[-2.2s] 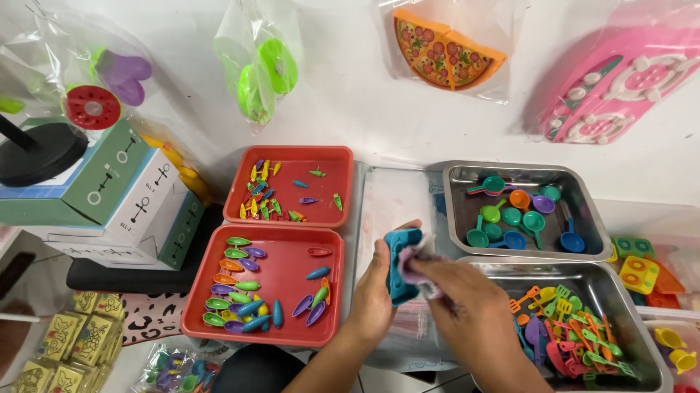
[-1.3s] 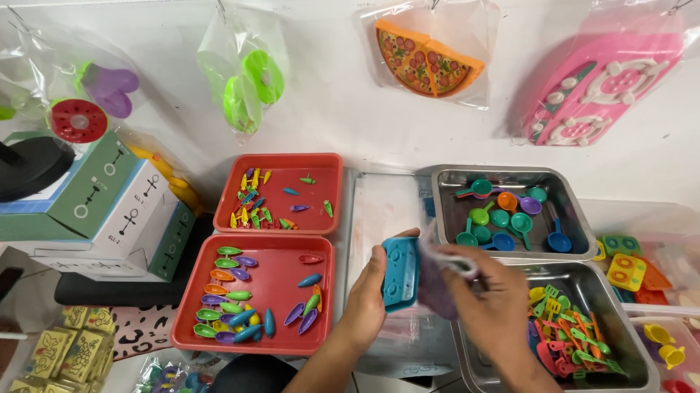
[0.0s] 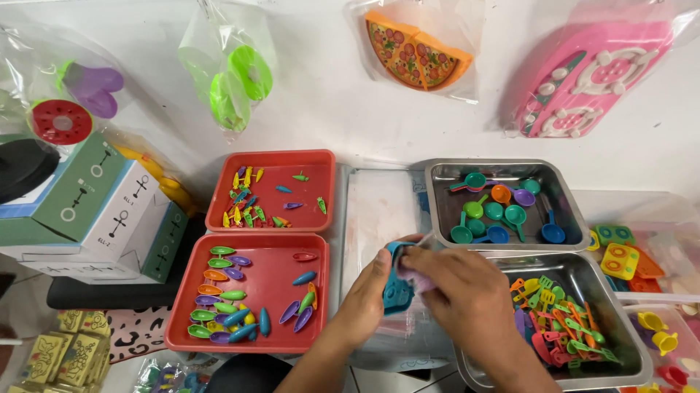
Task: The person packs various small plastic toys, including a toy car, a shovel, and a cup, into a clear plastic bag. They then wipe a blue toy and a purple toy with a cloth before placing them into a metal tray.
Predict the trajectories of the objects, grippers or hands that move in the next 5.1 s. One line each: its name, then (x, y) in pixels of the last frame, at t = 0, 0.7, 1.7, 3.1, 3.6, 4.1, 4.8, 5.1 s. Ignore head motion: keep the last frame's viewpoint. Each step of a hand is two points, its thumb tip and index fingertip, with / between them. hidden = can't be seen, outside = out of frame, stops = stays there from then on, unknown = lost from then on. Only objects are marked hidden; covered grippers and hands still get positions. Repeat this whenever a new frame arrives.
blue toy stove: (397, 282) (399, 253) (381, 249) stops
purple cloth: (417, 271) (465, 257) (419, 280) (356, 246) hidden hidden (372, 247) (404, 276)
purple toy pot: hidden hidden hidden hidden (591, 308) (640, 324) (401, 249) (412, 256)
left hand: (381, 250)/(420, 238) (406, 263)/(400, 222) (420, 281)/(415, 265) (331, 235)/(339, 224) unknown
right hand: (424, 289)/(410, 258) (491, 242)/(488, 220) (448, 274)/(442, 251) (582, 278)/(617, 329) (633, 344)/(639, 335) (619, 322)/(635, 308) (398, 274)/(402, 229) (419, 297)/(410, 256)

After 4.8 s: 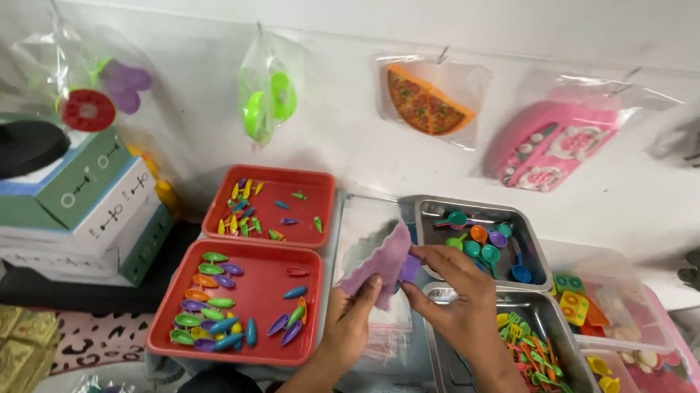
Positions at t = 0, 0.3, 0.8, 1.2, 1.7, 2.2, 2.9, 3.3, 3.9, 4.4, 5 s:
purple cloth: (378, 265) (413, 293) (399, 282) (393, 263) (406, 284) (400, 292) (400, 305) (407, 303) (404, 290) (393, 279) (349, 248)
purple toy pot: (410, 269) (418, 276) (431, 289) (451, 270) (432, 276) (433, 280) (408, 302) (413, 298) (421, 291) (427, 286) (399, 303)
left hand: (376, 287)/(388, 283) (405, 314)/(415, 272) (394, 278)/(405, 265) (385, 269)/(398, 269) (371, 266)/(393, 263) (396, 290)/(403, 261) (395, 292)/(394, 296) (402, 308)/(409, 284) (388, 291)/(402, 278) (375, 271)/(386, 274) (290, 222)/(327, 220)
right hand: (404, 291)/(413, 251) (422, 314)/(419, 276) (425, 309)/(434, 270) (442, 294)/(461, 252) (418, 298)/(438, 254) (427, 304)/(431, 261) (403, 323)/(414, 289) (417, 326)/(417, 299) (406, 311)/(428, 284) (421, 305)/(426, 268) (391, 324)/(399, 292)

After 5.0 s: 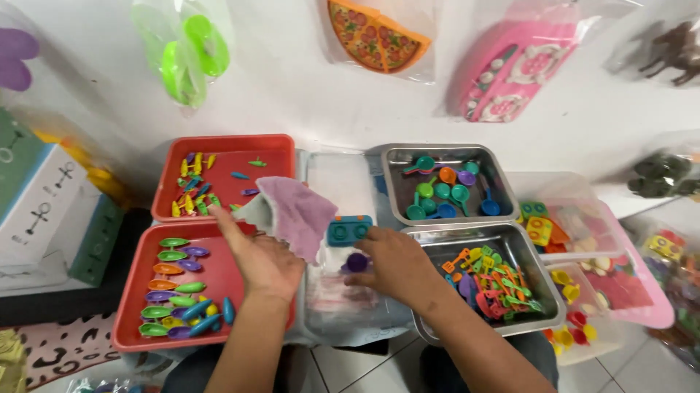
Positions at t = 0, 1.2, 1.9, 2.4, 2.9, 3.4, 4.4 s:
purple cloth: (293, 216) (328, 214) (327, 215) (346, 215) (353, 222) (354, 238) (332, 236)
red toy pan: (421, 171) hidden (413, 173) (353, 216) (367, 222) (359, 220) hidden
left hand: (211, 198)/(269, 191) (303, 217)/(313, 220) (299, 217)/(314, 217) (332, 229)/(334, 249) (334, 236)/(327, 217) (341, 254)/(343, 211) (327, 231)/(338, 219)
right hand: (353, 285)/(358, 251) (428, 176)/(425, 173) (416, 175)/(420, 178) (375, 224)/(358, 218) (378, 232)/(383, 222) (382, 233)/(375, 225) (357, 246)/(346, 229)

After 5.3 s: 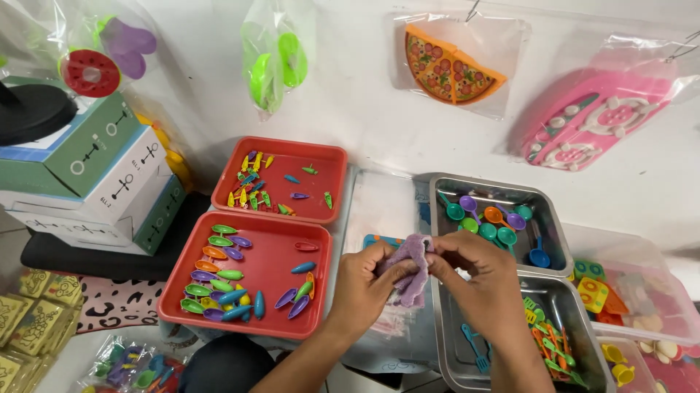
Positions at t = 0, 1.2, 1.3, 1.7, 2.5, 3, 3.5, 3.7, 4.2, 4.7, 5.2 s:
purple cloth: (409, 270) (337, 221) (337, 217) (357, 217) (364, 221) (361, 219) (374, 224) (374, 223) (378, 223) (425, 245) (417, 264)
purple toy utensil set: (516, 333) (516, 333) (516, 333) (516, 333) (516, 333) (516, 333) (516, 333) (516, 333) (499, 319) (446, 263) (422, 254)
blue toy utensil set: (477, 347) (477, 347) (477, 347) (477, 347) (477, 347) (477, 347) (512, 305) (489, 315) stops
left hand: (415, 265)/(405, 275) (311, 208)/(332, 199) (304, 207)/(328, 197) (296, 211)/(340, 181) (341, 208)/(346, 202) (341, 205)/(346, 200) (350, 207)/(356, 204) (351, 206)/(356, 204) (356, 209)/(361, 205) (412, 241)/(417, 238) (414, 256)/(396, 211)
right hand: (427, 263)/(426, 245) (404, 219)/(404, 219) (405, 216)/(406, 216) (524, 269)/(523, 257) (503, 318)/(507, 311) (520, 329)/(518, 315) (536, 301)/(530, 292) (519, 314)/(516, 291) (508, 322)/(506, 317) (462, 261)/(454, 254) (432, 268)/(430, 261)

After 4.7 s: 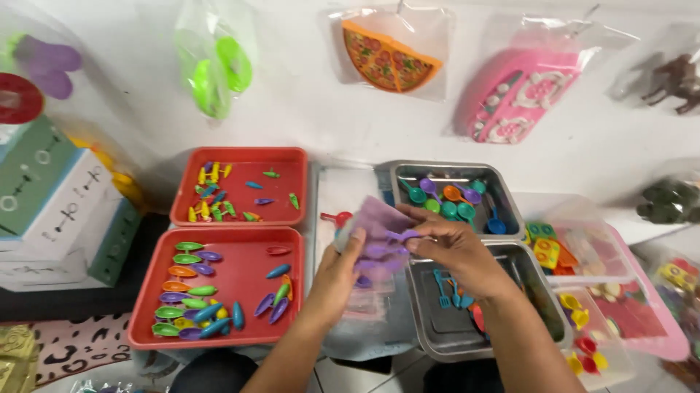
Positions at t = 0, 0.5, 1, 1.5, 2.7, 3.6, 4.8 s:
purple cloth: (377, 235) (369, 254) (397, 239) (384, 257) (399, 272) (387, 267) (394, 222)
purple toy utensil set: (388, 247) (350, 235) (337, 216) (296, 248) (329, 261) (317, 262) (322, 246)
left hand: (363, 233)/(370, 230) (365, 247)/(344, 207) (356, 243)/(356, 233) (363, 253)/(361, 247) (363, 265)/(362, 257) (361, 253)/(364, 245) (355, 255)/(357, 242)
right hand: (411, 244)/(404, 238) (386, 256)/(383, 250) (420, 225)/(395, 234) (393, 267)/(381, 233) (387, 264)/(388, 263) (382, 261)/(376, 253) (426, 206)/(408, 198)

